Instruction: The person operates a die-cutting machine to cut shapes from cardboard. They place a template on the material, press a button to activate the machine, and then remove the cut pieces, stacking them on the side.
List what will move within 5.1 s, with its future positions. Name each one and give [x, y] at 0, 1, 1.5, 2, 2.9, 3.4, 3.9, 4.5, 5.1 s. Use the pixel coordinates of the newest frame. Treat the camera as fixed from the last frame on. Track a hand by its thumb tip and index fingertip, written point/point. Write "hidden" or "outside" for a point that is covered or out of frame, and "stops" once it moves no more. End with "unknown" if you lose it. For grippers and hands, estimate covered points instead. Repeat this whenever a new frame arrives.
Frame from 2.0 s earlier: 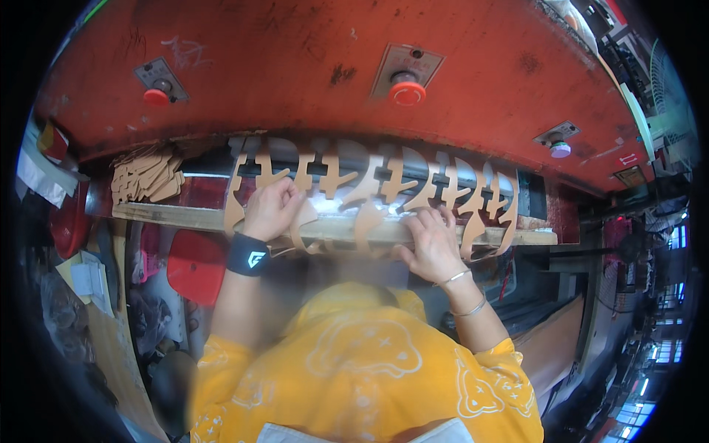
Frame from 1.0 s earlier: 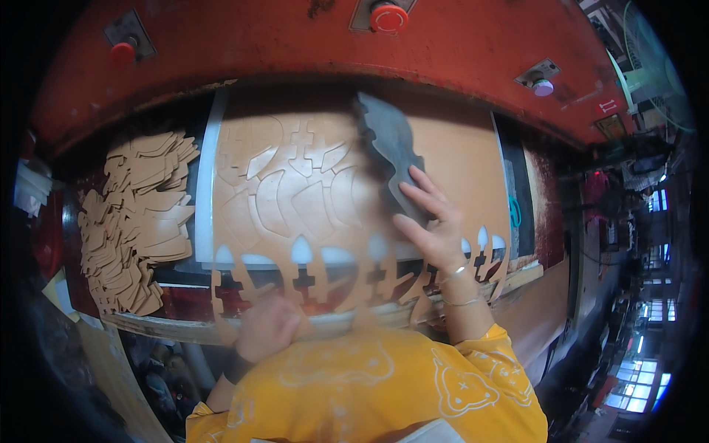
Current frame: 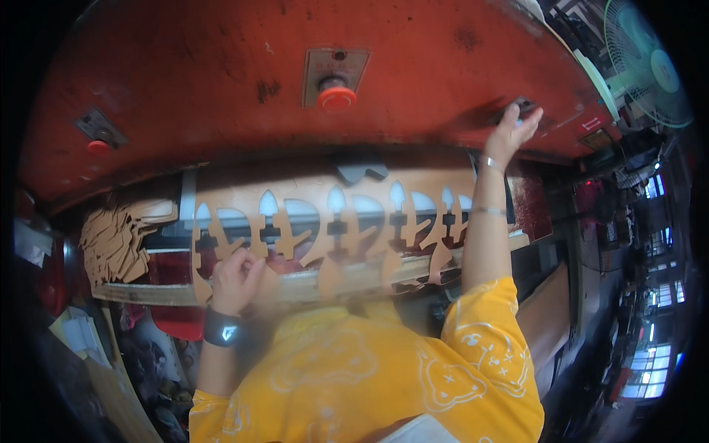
gray metal cutting die: [363, 169] [363, 169] [353, 133] [404, 130] [414, 170] hidden hidden [406, 129] [444, 139]
large tan cardboard sheet: [338, 205] [341, 213] [334, 180] [335, 175] [345, 213] [351, 227] [349, 223] [339, 182] [336, 181]
sliding press table with wooden front rail: [316, 238] [321, 240] [323, 198] [324, 194] [333, 239] [342, 253] [340, 249] [336, 200] [339, 197]
left hand: [261, 262]/[254, 263] [261, 257]/[251, 263] [260, 273]/[253, 279] [264, 279]/[257, 282] [255, 260]/[250, 268] [250, 255]/[245, 262] [251, 253]/[245, 261] [253, 276]/[248, 283] [256, 277]/[250, 283]
right hand: [511, 107]/[538, 112] [393, 278]/[390, 244] [345, 181]/[356, 144] [397, 178]/[404, 150] [506, 108]/[540, 108] [409, 273]/[407, 252] [412, 270]/[411, 255] [405, 177]/[409, 151] [438, 179]/[442, 161]

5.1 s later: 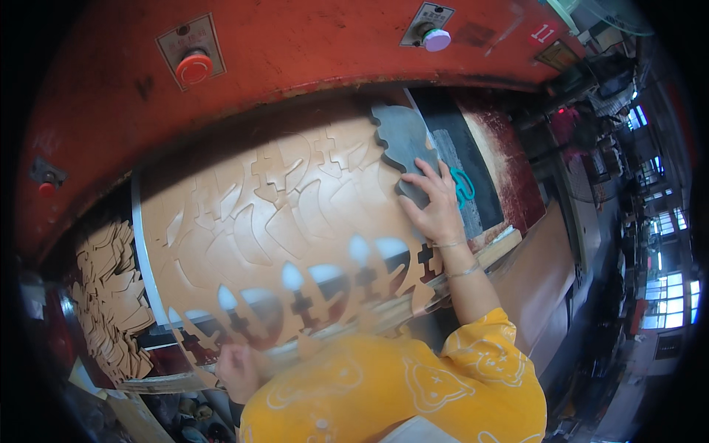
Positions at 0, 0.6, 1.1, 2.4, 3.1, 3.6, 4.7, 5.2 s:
gray metal cutting die: [405, 150] [416, 184] [416, 184] [416, 184] [412, 146] [489, 187] [489, 199] [489, 199]
large tan cardboard sheet: [294, 221] [304, 244] [319, 266] [323, 262] [278, 200] [279, 186] [344, 234] [364, 255]
bunch of tan cut pieces: hidden hidden hidden hidden hidden hidden [434, 260] [381, 164]
sliding press table with wooden front rail: [299, 249] [313, 279] [322, 294] [323, 274] [338, 253] stops
left hand: [244, 346]/[242, 353] [237, 336]/[233, 342] [233, 336]/[232, 343] [226, 328]/[222, 333] [167, 305]/[152, 300] [151, 284]/[142, 277] [425, 258]/[436, 243] [355, 157]/[371, 140]
right hand: [406, 199]/[408, 178] [457, 189]/[474, 166] [510, 190]/[556, 177] [456, 251]/[458, 242] [397, 190]/[408, 161] [458, 212]/[468, 205] [446, 254]/[433, 260] [439, 224]/[448, 215]

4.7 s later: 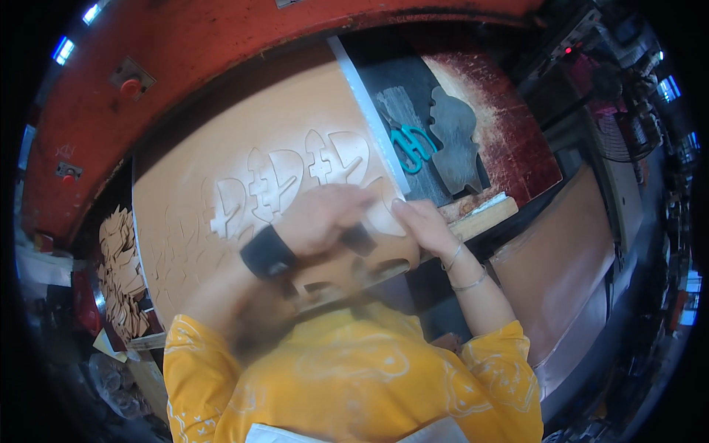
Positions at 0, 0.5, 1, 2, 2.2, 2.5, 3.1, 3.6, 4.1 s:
large tan cardboard sheet: [271, 188] [253, 199] [270, 198] [259, 195] [249, 201] [233, 214] [233, 215] [223, 218] [213, 218]
bunch of tan cut pieces: [360, 210] [277, 110] [190, 66] [264, 199] [208, 124] [230, 136] [177, 211] [246, 273] [231, 279]
left hand: [346, 208]/[362, 189] [240, 110]/[268, 92] [160, 73]/[184, 50] [253, 201]/[270, 194] [170, 123]/[188, 110] [197, 134]/[215, 125] [182, 224]/[199, 207] [244, 304]/[247, 274] [226, 270]/[238, 254]
right hand: [392, 207]/[383, 217] [332, 159]/[358, 151] [392, 188]/[395, 178] [335, 254]/[327, 238] [353, 234]/[357, 219] [251, 157]/[266, 143] [279, 286]/[281, 284] [273, 270]/[263, 269] [260, 284]/[270, 281]

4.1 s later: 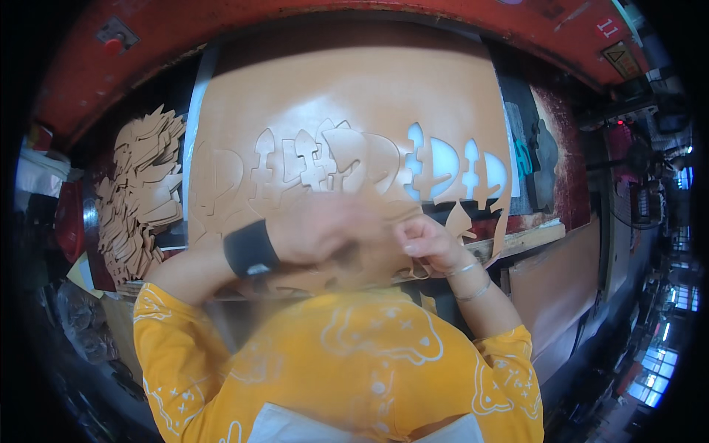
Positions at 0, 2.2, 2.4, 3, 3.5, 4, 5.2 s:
large tan cardboard sheet: [349, 155] [314, 162] [312, 159] [320, 153] [323, 150] [295, 171] [306, 146]
bunch of tan cut pieces: [354, 233] [290, 243] [290, 239] [230, 88] [223, 80] [184, 207] [225, 249]
left hand: [351, 221]/[374, 206] [272, 275]/[284, 261] [274, 280]/[285, 259] [178, 72]/[207, 58] [173, 58]/[198, 45] [192, 240]/[196, 223] [226, 312]/[224, 271]
right hand: [399, 245]/[401, 244] [312, 248]/[306, 262] [307, 250]/[306, 265] [332, 239]/[337, 227] [295, 200]/[297, 197] [267, 282]/[263, 283] [245, 217]/[222, 245]

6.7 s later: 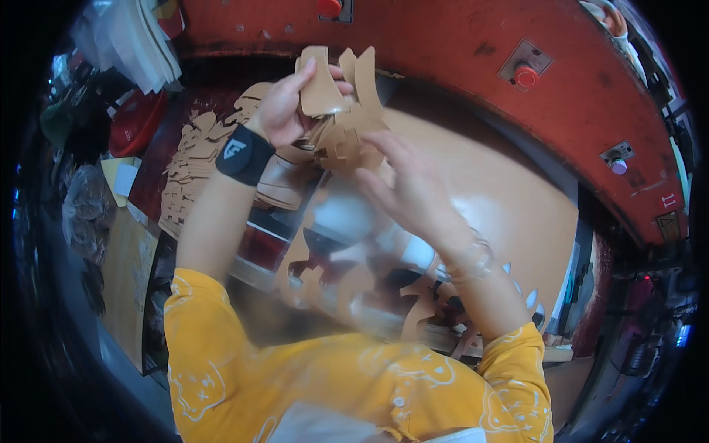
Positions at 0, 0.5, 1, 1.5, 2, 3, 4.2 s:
gray metal cutting die: hidden hidden hidden hidden hidden [584, 291] [417, 140]
large tan cardboard sheet: [443, 221] [443, 221] [443, 221] [443, 221] [443, 221] [469, 229] [446, 203]
bunch of tan cut pieces: [341, 109] [346, 109] [329, 91] [252, 130] [236, 130] hidden hidden
left hand: [310, 60]/[339, 72] [315, 64]/[339, 77] [302, 21]/[338, 56] [219, 78]/[252, 86] [220, 146]/[208, 123] [291, 199]/[302, 177] [339, 198]/[344, 186]
right hand: [361, 175]/[369, 139] [341, 190]/[353, 181] [384, 129]/[404, 83] [419, 161]/[411, 134] [536, 280]/[540, 266] [557, 311]/[579, 296] [403, 201]/[422, 162]

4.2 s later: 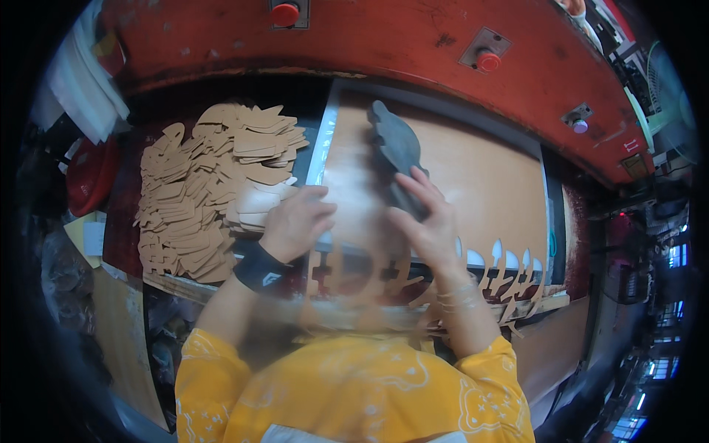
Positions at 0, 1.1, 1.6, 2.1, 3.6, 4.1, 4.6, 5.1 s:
gray metal cutting die: [399, 155] [361, 168] [363, 200] hidden [367, 172] [426, 169] [422, 182] [425, 216]
large tan cardboard sheet: [432, 205] [424, 206] [426, 246] [431, 283] [431, 211] [431, 211] [430, 222] [436, 260]
sliding press table with wooden front rail: [366, 216] [366, 216] [372, 266] [381, 287] [371, 236] [371, 236] [376, 243] [390, 272]
left hand: [329, 222]/[331, 209] [324, 228]/[324, 212] [357, 297]/[353, 291] [348, 283]/[342, 279] [356, 230]/[330, 182] [352, 231]/[337, 196] [349, 237]/[339, 203] [371, 290]/[367, 288]
right hand: [394, 213]/[404, 173] [355, 227]/[366, 185] [478, 231]/[495, 211] [611, 242]/[623, 243] [354, 224]/[365, 183] [414, 223]/[419, 194] [420, 232]/[427, 197] [614, 192]/[623, 202]

